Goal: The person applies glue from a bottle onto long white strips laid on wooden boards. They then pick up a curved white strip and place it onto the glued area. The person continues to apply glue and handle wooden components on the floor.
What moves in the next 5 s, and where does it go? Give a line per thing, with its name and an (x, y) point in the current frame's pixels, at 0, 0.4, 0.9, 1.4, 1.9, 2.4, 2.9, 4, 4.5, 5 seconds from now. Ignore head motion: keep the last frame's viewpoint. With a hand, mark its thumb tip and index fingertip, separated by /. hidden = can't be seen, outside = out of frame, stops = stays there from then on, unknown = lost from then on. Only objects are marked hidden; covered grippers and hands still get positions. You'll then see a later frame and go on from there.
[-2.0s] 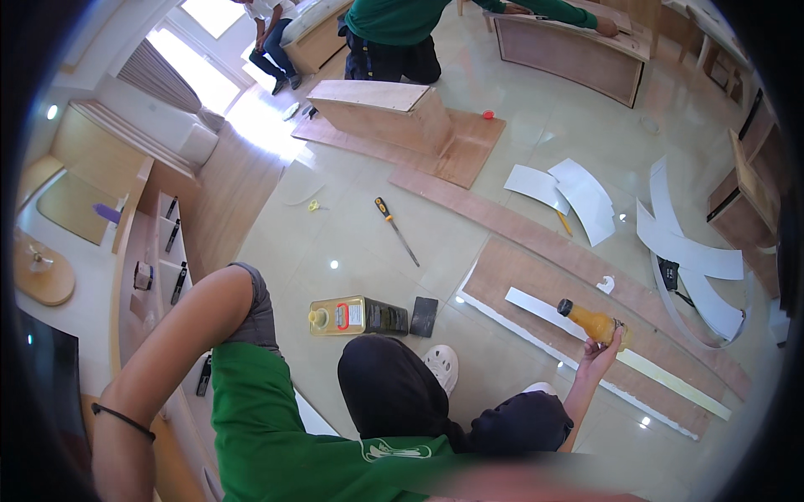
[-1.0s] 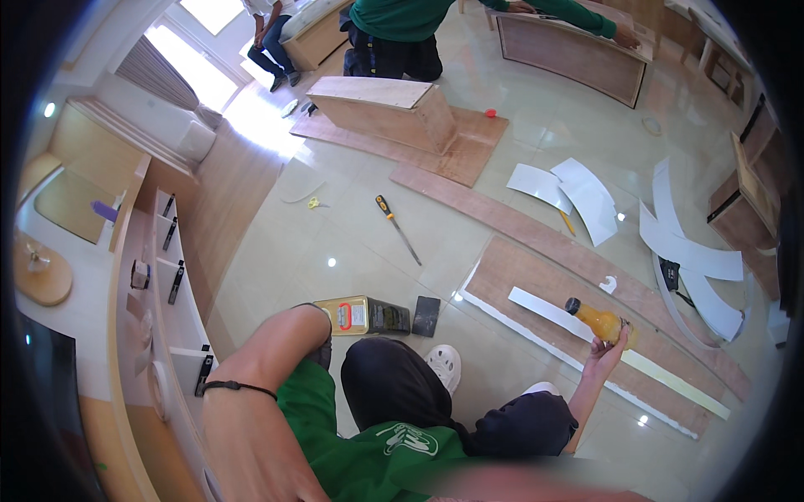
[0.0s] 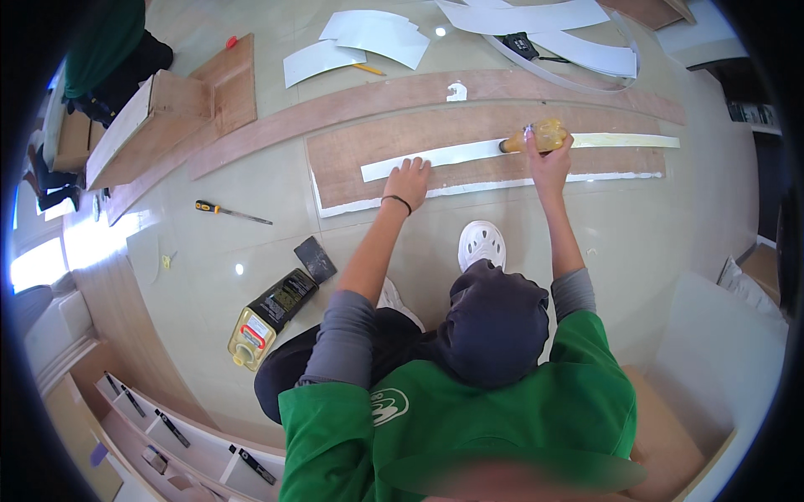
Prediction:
plastic bottle of yellow glue: (538, 137) (529, 133) (528, 132) (529, 135) (526, 131) (518, 137) (512, 132) (526, 142) stops
left hand: (418, 181)/(423, 163) (421, 188)/(425, 162) (470, 175)/(477, 152) (449, 177)/(449, 154) (442, 178)/(433, 153) (440, 183)/(430, 159) (430, 180)/(428, 157) stops
right hand: (527, 132)/(553, 128) (511, 132)/(540, 121) (515, 130)/(545, 120) (517, 130)/(544, 121) (516, 127)/(544, 115) (509, 131)/(536, 120) (504, 130)/(533, 119) (520, 135)/(547, 133) (527, 131)/(554, 129) (515, 137)/(548, 131)

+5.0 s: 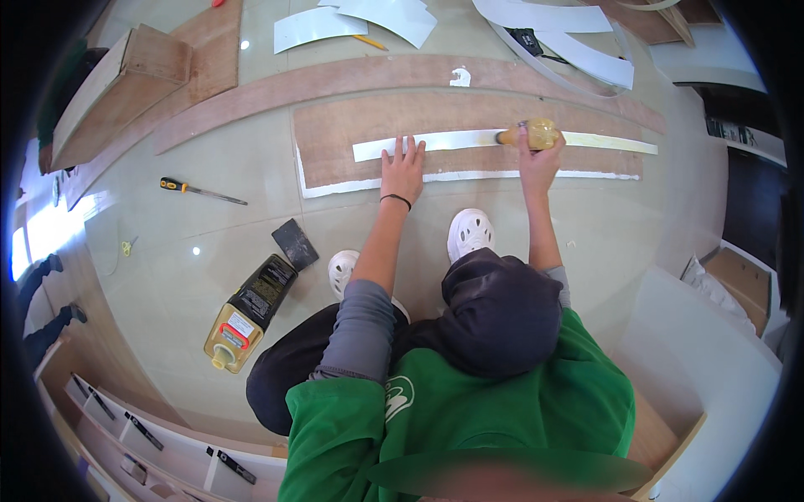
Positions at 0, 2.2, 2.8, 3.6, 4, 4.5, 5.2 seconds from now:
plastic bottle of yellow glue: (531, 134) (523, 128) (555, 133) (499, 137) (498, 138) (475, 135) (494, 130)
right hand: (520, 131)/(551, 130) (519, 125)/(550, 122) (543, 127)/(573, 128) (492, 136)/(524, 127) (486, 134)/(519, 126) (460, 135)/(493, 120) (485, 126)/(514, 120)

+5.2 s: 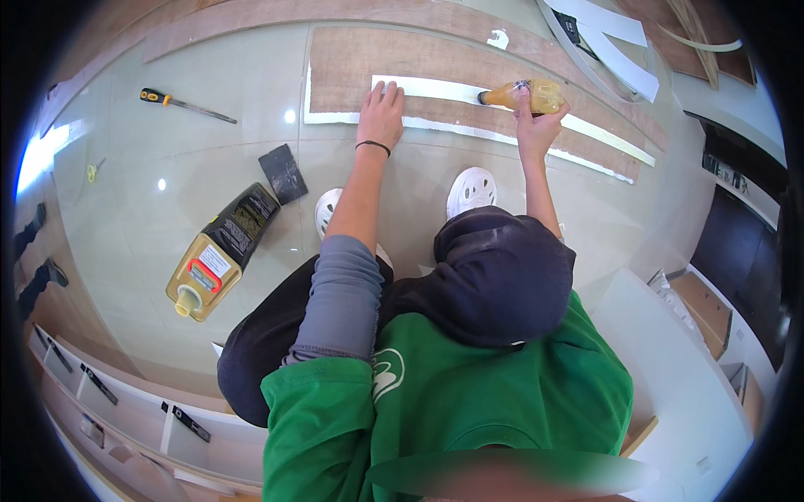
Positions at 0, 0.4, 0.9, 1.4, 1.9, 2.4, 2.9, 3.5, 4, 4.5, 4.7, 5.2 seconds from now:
plastic bottle of yellow glue: (526, 97) (521, 94) (517, 99) (519, 104) (546, 101) (535, 95) (513, 84) (527, 96) (518, 104) (542, 107) (537, 111) (440, 79)
right hand: (521, 90)/(546, 94) (511, 88)/(542, 89) (501, 93)/(536, 91) (502, 97)/(537, 95) (534, 92)/(566, 97) (525, 87)/(557, 92) (506, 81)/(541, 82) (522, 92)/(553, 96) (507, 98)/(539, 99) (549, 104)/(568, 110) (537, 105)/(560, 107) (431, 92)/(454, 56)

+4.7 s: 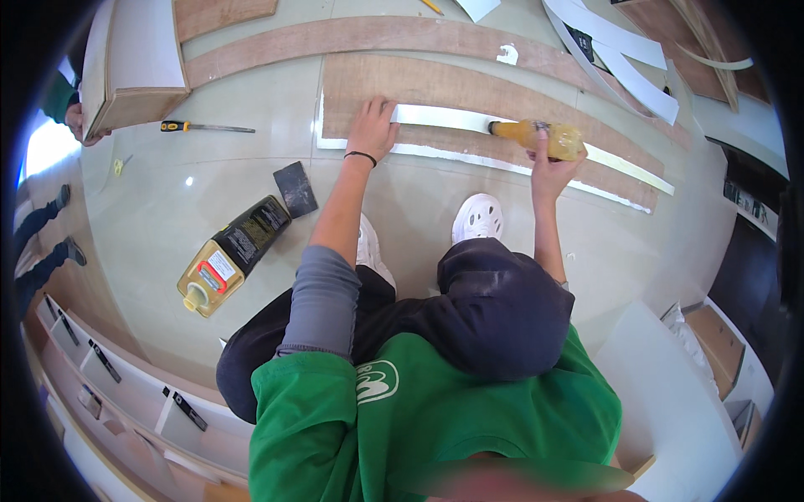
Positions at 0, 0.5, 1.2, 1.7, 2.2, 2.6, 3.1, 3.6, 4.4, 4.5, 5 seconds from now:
plastic bottle of yellow glue: (541, 138) (441, 106) (468, 92) (457, 109) (508, 118) (455, 113) (512, 116) (492, 103) (539, 125) (523, 122) (526, 133)
left hand: (394, 124)/(394, 102) (376, 142)/(383, 118) (379, 139)/(387, 113) (377, 141)/(387, 110) (377, 143)/(387, 112) (377, 143)/(387, 112) (376, 144)/(387, 112) stops
right hand: (540, 132)/(566, 134) (432, 119)/(456, 83) (455, 96)/(478, 70) (446, 118)/(467, 85) (495, 127)/(518, 97) (443, 123)/(465, 90) (497, 118)/(522, 94) (481, 107)/(506, 81) (526, 125)/(555, 108) (511, 123)/(541, 104) (513, 137)/(541, 113)

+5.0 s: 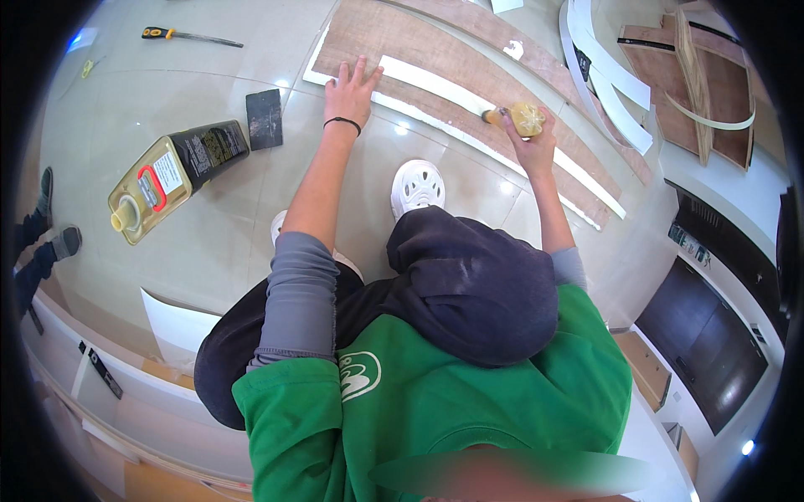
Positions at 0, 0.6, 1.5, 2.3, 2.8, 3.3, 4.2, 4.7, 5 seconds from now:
plastic bottle of yellow glue: (518, 119) (424, 52) (430, 53) (424, 56) (405, 50) (425, 63) (406, 40) (483, 81) (426, 44)
right hand: (505, 119)/(536, 105) (412, 65)/(443, 35) (419, 56)/(448, 32) (406, 62)/(434, 33) (393, 64)/(420, 31) (414, 72)/(439, 41) (398, 50)/(424, 21) (467, 80)/(497, 60) (415, 52)/(445, 27)

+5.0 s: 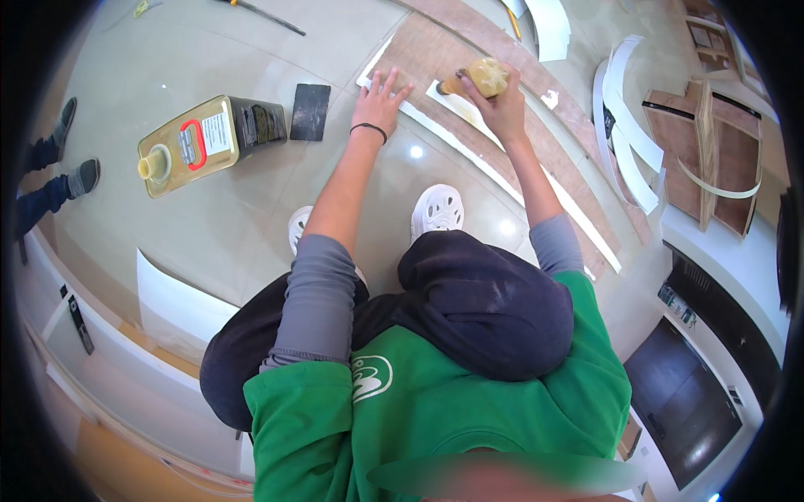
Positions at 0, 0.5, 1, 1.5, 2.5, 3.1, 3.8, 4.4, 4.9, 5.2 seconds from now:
plastic bottle of yellow glue: (477, 79) (497, 100) (520, 126) (524, 136) (541, 140) (531, 137) (479, 90) (469, 93) (550, 164) (550, 161)
left hand: (383, 107)/(411, 85) (383, 108)/(410, 85) (383, 108)/(410, 85) (385, 109)/(409, 84) (398, 105)/(411, 85) (407, 102)/(417, 84) (404, 109)/(413, 90) (402, 100)/(412, 78) (435, 113)/(455, 82) (454, 123)/(472, 101)
right hand: (467, 85)/(498, 68) (482, 102)/(514, 85) (505, 126)/(536, 111) (509, 134)/(539, 120) (533, 138)/(562, 136) (523, 130)/(553, 131) (471, 94)/(508, 86) (457, 97)/(495, 87) (542, 156)/(569, 165) (544, 156)/(569, 165)

